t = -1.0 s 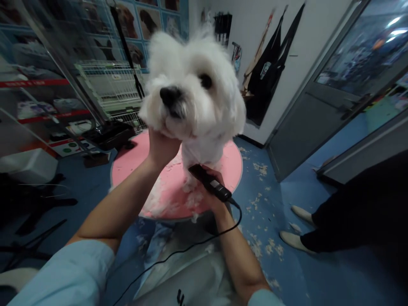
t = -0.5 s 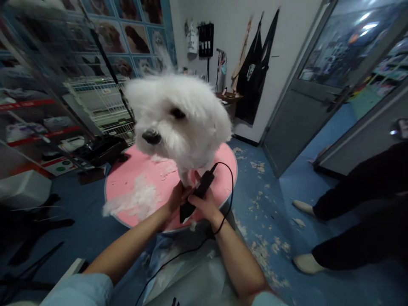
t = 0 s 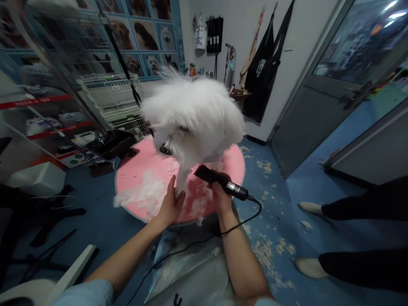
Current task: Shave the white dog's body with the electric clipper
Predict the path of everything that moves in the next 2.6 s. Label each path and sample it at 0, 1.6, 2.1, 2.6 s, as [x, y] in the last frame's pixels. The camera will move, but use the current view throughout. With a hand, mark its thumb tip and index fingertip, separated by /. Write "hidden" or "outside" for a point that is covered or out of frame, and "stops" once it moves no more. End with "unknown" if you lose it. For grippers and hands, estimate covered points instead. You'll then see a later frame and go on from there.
black corded electric clipper: [222, 183] [204, 179] [215, 179] [227, 180]
fluffy white dog: hidden [220, 133] [222, 136] [207, 140]
right hand: [211, 183]/[216, 175] [205, 169]/[202, 179] unknown

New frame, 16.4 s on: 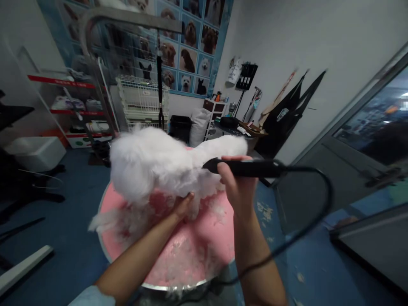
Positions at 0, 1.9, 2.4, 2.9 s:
black corded electric clipper: [241, 167] [217, 208] [192, 223] hidden
left hand: [194, 192]/[190, 192] [170, 201]/[174, 202] [169, 202]/[168, 209] [162, 205]/[167, 207]
right hand: [221, 165]/[229, 162] [198, 202]/[207, 199] [179, 213]/[192, 208] unknown

